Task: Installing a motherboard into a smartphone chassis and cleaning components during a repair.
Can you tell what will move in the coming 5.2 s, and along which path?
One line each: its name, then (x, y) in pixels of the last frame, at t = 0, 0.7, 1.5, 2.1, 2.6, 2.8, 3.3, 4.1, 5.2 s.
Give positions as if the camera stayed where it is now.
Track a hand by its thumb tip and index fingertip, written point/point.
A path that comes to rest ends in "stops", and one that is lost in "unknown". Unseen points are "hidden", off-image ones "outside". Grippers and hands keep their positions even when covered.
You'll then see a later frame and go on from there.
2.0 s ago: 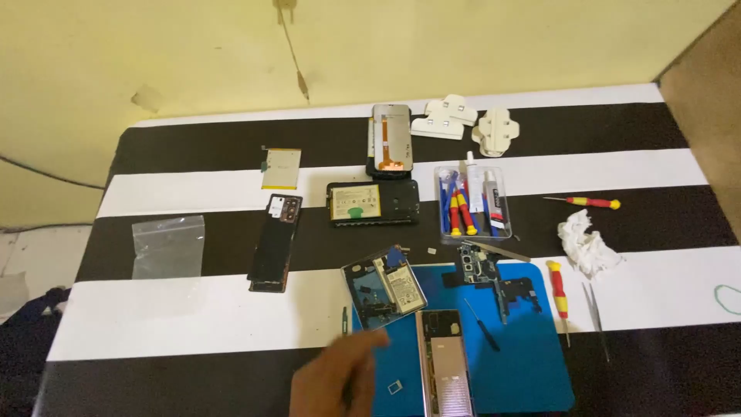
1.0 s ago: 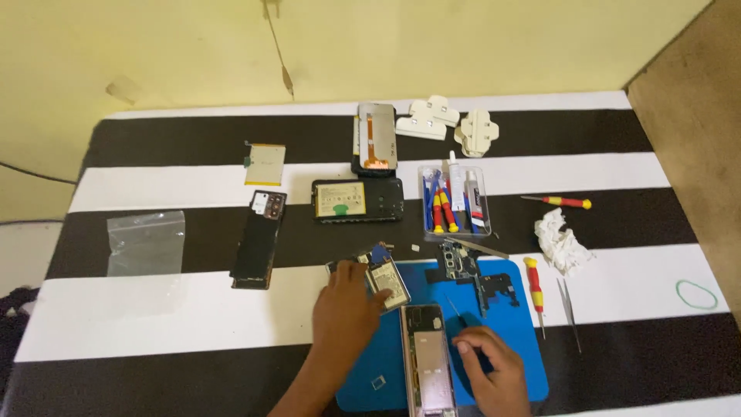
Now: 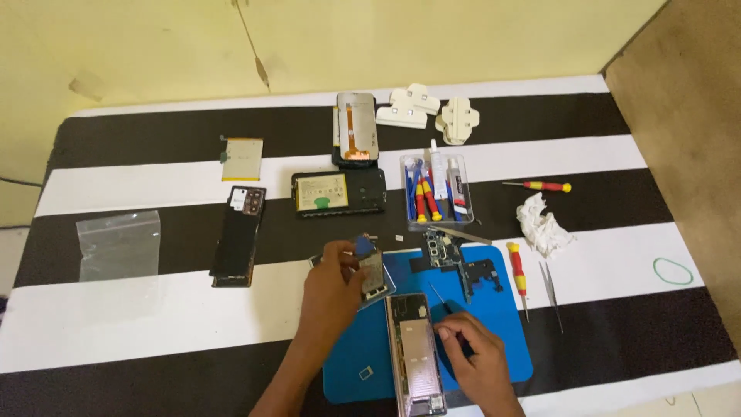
small white-labelled battery: (370, 273) (327, 286) (332, 294) hidden hidden hidden (335, 292) stops
battery with black adhesive stripes: hidden (363, 271) (363, 271) (363, 271) (363, 271) (363, 271) (363, 271) (355, 258) (363, 249)
blue triangular pry pick: (364, 244) (364, 244) (364, 244) (362, 243) (390, 246) (401, 247) (409, 253) stops
left hand: (367, 272)/(354, 249) (318, 286)/(315, 271) (326, 291)/(322, 274) (365, 280)/(347, 246) (362, 285)/(352, 247) (347, 287)/(364, 254) (343, 236)/(341, 223) (334, 260)/(337, 249) (332, 262)/(335, 251)
right hand: (442, 331)/(436, 331) (443, 333)/(436, 330) (372, 260)/(367, 241) (367, 253)/(358, 234) (371, 243)/(368, 244) (403, 248)/(403, 248) (407, 256)/(405, 250) (346, 285)/(364, 260) (374, 277)/(375, 266)

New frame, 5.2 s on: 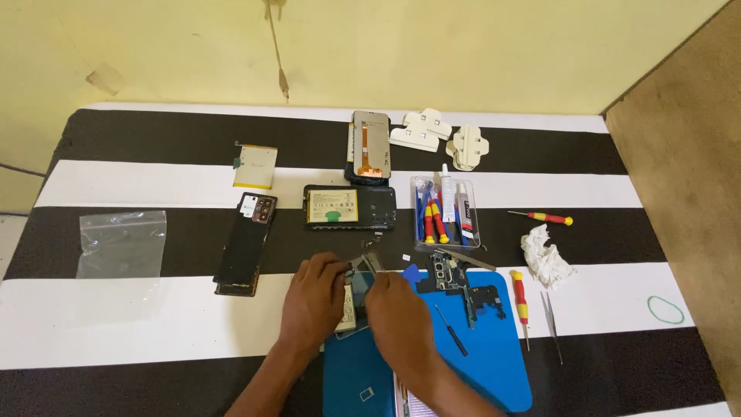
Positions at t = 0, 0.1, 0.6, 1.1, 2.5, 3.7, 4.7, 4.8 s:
battery with black adhesive stripes: (372, 265) (376, 265) (438, 292) (442, 365) (422, 378) stops
left hand: (341, 277)/(344, 265) (341, 278)/(344, 265) (338, 276)/(342, 261) (444, 409)/(437, 360) (398, 391)/(398, 370) (403, 395)/(402, 364) stops
right hand: (379, 294)/(381, 284) (391, 295)/(387, 289) (454, 301)/(446, 297) (453, 388)/(445, 366) (436, 374)/(432, 372) (436, 381)/(433, 376) stops

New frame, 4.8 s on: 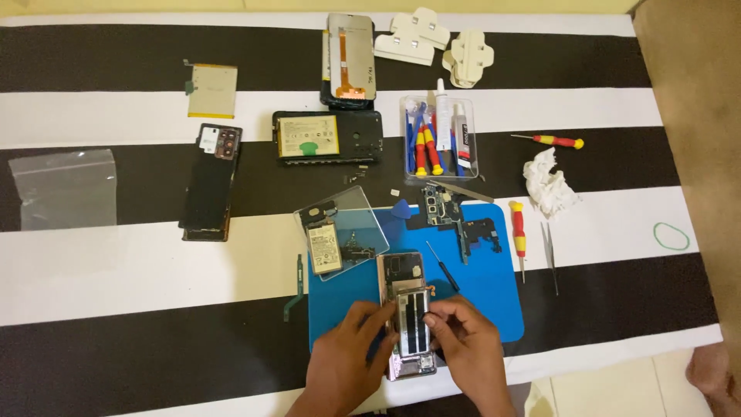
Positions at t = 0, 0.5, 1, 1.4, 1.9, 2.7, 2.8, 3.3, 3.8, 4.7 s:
battery with black adhesive stripes: (413, 322) (423, 341) (427, 350) (410, 374) (410, 372) (467, 335) (463, 335) (465, 328) (427, 330) (416, 323)
left hand: (395, 336)/(393, 305) (405, 337)/(411, 322) (409, 350)/(411, 340) (396, 373)/(394, 370) (396, 369)/(396, 364) (373, 340)/(379, 326) (375, 340)/(381, 327) (378, 336)/(388, 323) (386, 326)/(393, 313) (388, 326)/(395, 308)
right hand: (430, 319)/(427, 315) (440, 338)/(439, 337) (453, 343)/(450, 331) (435, 355)/(432, 350) (424, 375)/(424, 369) (480, 343)/(479, 342) (474, 343)/(474, 340) (478, 335)/(473, 328) (442, 335)/(437, 321) (431, 329)/(428, 311)

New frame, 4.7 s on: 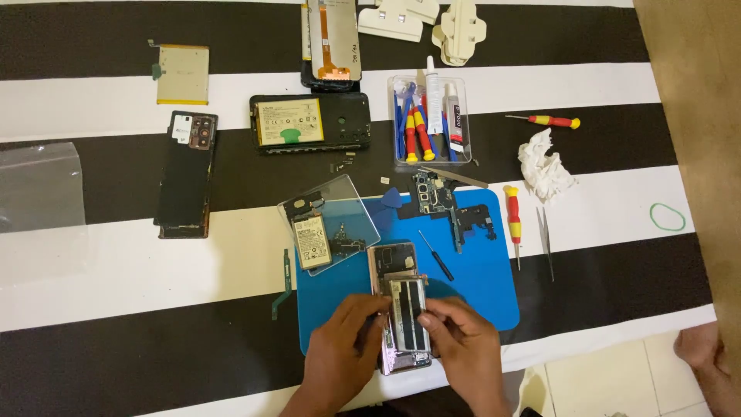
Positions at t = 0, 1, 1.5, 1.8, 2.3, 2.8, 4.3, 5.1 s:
battery with black adhesive stripes: (409, 315) (382, 320) (397, 308) (392, 307) (396, 311) (415, 320) (428, 327) (411, 308)
left hand: (379, 319)/(386, 301) (375, 318)/(369, 294) (394, 313)/(383, 270) (387, 309)/(375, 268) (389, 310)/(376, 269) (411, 320)/(380, 268) (393, 319)/(405, 298) (395, 315)/(393, 271)
right hand: (424, 320)/(421, 301) (441, 312)/(439, 301) (412, 326)/(415, 301) (402, 340)/(414, 298) (398, 352)/(408, 296) (422, 336)/(422, 316) (442, 325)/(438, 316) (420, 305)/(414, 290)

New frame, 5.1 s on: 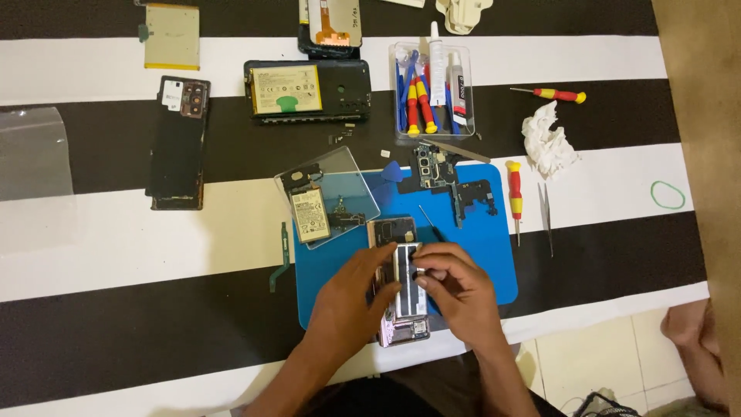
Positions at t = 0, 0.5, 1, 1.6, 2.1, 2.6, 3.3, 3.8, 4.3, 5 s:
left hand: (394, 288)/(393, 243) (395, 294)/(395, 251) (392, 293)/(389, 246) (391, 296)/(389, 246) (386, 288)/(387, 246) (369, 275)/(376, 247) (373, 277)/(378, 247) (374, 277)/(380, 249) (377, 280)/(382, 249) (372, 317)/(375, 275)
right hand: (419, 278)/(414, 262) (421, 276)/(412, 260) (417, 276)/(414, 245) (416, 278)/(410, 248) (414, 278)/(407, 248) (410, 282)/(405, 252) (399, 289)/(398, 255) (393, 293)/(393, 249) (400, 294)/(385, 250) (393, 293)/(387, 248)

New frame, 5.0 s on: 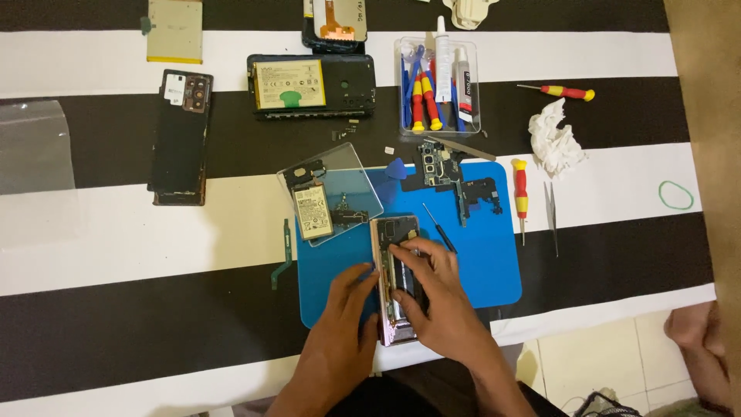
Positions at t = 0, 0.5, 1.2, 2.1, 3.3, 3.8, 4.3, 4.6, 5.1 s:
left hand: (374, 318)/(378, 275) (385, 313)/(373, 267) (385, 315)/(376, 269) (330, 241)/(310, 196) (372, 354)/(392, 336) (371, 352)/(390, 329) (369, 348)/(390, 323) stops
right hand: (396, 294)/(391, 249) (398, 292)/(392, 248) (401, 290)/(393, 249) (398, 268)/(394, 232) (402, 316)/(403, 270) (397, 318)/(400, 267) stops

